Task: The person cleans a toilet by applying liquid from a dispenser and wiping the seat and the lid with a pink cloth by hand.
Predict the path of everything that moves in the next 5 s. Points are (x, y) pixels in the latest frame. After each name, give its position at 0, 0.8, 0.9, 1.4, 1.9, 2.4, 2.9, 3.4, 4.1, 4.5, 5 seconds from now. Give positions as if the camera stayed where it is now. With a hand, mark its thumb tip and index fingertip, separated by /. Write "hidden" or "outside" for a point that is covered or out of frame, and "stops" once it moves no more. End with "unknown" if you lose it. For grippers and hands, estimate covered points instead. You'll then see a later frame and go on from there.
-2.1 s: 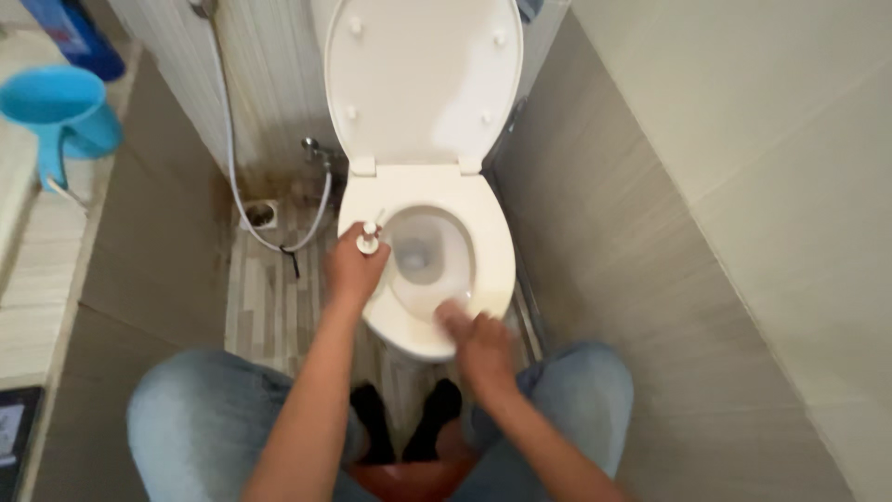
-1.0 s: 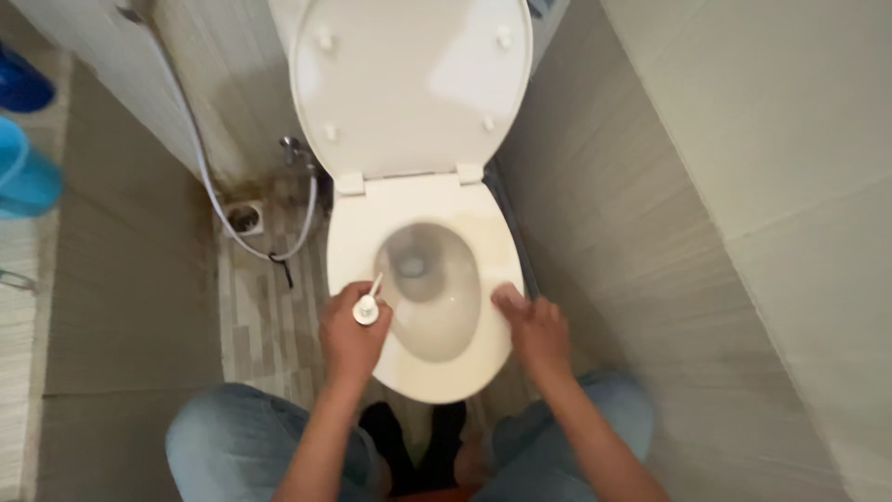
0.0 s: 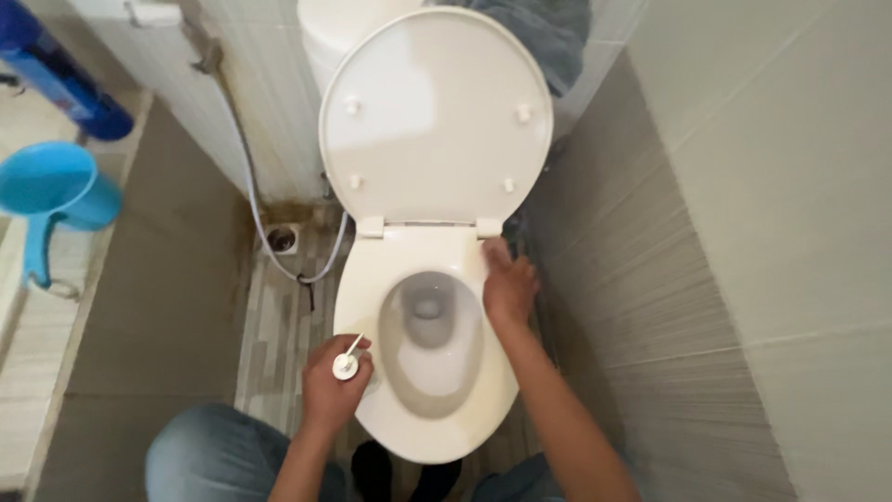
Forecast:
clear pump dispenser bottle: (350, 368) (353, 356) (349, 357) (342, 352) (342, 357) (341, 358) (342, 362) (338, 362) (301, 383) (302, 380) (338, 363)
pink scrubbing cloth pad: (496, 255) (391, 247) (399, 241) (490, 238) (493, 283) (492, 325) (502, 340) (490, 365) (366, 374) (345, 313) (368, 262)
left hand: (365, 357)/(362, 346) (370, 345)/(363, 334) (365, 346)/(360, 332) (357, 346)/(358, 333) (357, 348)/(359, 334) (355, 350)/(357, 337) (358, 352)/(359, 339) (356, 352)/(358, 339) (301, 370)/(303, 360) (310, 365)/(311, 354) (362, 355)/(347, 347)
right hand: (481, 254)/(490, 263) (397, 258)/(391, 239) (398, 253)/(389, 237) (486, 242)/(487, 233) (499, 294)/(486, 277) (502, 340)/(488, 319) (510, 359)/(498, 338) (494, 379)/(486, 358) (370, 404)/(353, 381) (352, 324)/(351, 311) (383, 276)/(365, 257)

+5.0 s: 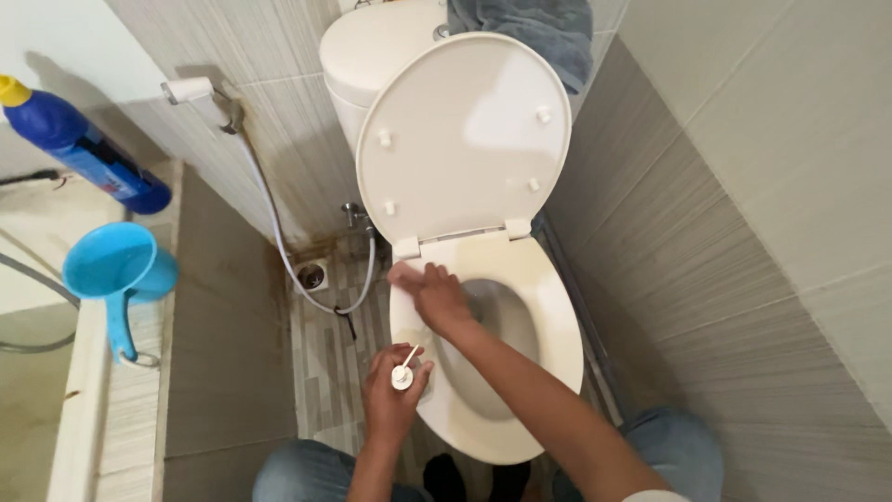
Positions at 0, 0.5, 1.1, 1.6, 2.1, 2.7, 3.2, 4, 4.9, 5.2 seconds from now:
pink scrubbing cloth pad: (407, 278) (473, 237) (516, 249) (539, 267) (543, 262) (551, 260) (555, 271) (575, 353) (558, 449) (559, 426)
left hand: (425, 368)/(409, 363) (424, 352)/(414, 355) (420, 348)/(412, 350) (417, 350)/(412, 350) (416, 351)/(412, 352) (413, 352)/(408, 352) (411, 349)/(405, 351) (405, 355)/(398, 353) (407, 358)/(402, 365) (410, 361)/(404, 371)
right hand: (424, 289)/(403, 274) (471, 259)/(464, 235) (521, 262)/(510, 238) (550, 288)/(536, 264) (548, 270)/(538, 257) (553, 259)/(542, 240) (553, 274)/(552, 261) (571, 367)/(581, 334) (555, 451)/(583, 424) (555, 454)/(562, 416)

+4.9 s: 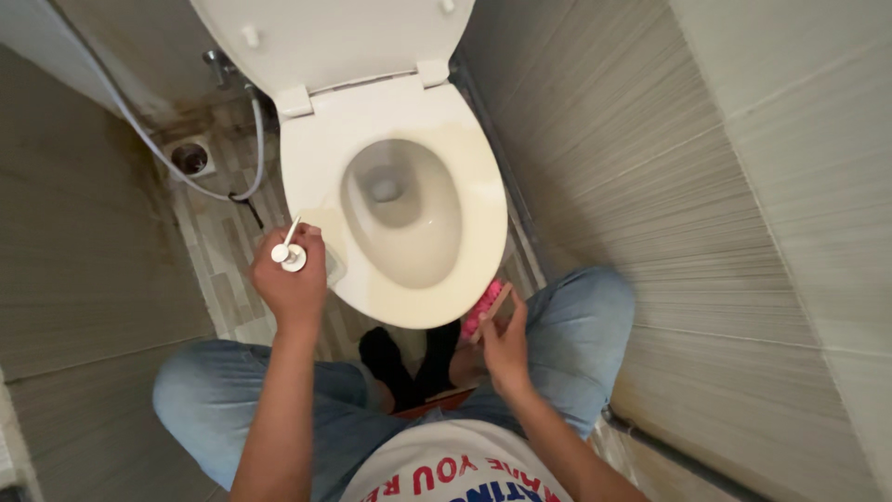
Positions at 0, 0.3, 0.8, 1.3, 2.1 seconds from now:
clear pump dispenser bottle: (305, 261) (308, 263) (305, 269) (252, 308) (307, 252)
pink scrubbing cloth pad: (486, 310) (487, 286) (462, 253) (348, 252) (301, 146)
left hand: (312, 231)/(307, 239) (316, 233)/(310, 245) (310, 241)/(307, 250) (225, 283)/(230, 297) (321, 224)/(314, 229)
right hand: (484, 311)/(510, 285) (484, 313)/(490, 277) (465, 274)/(452, 260) (370, 276)/(339, 259) (292, 142)/(314, 160)

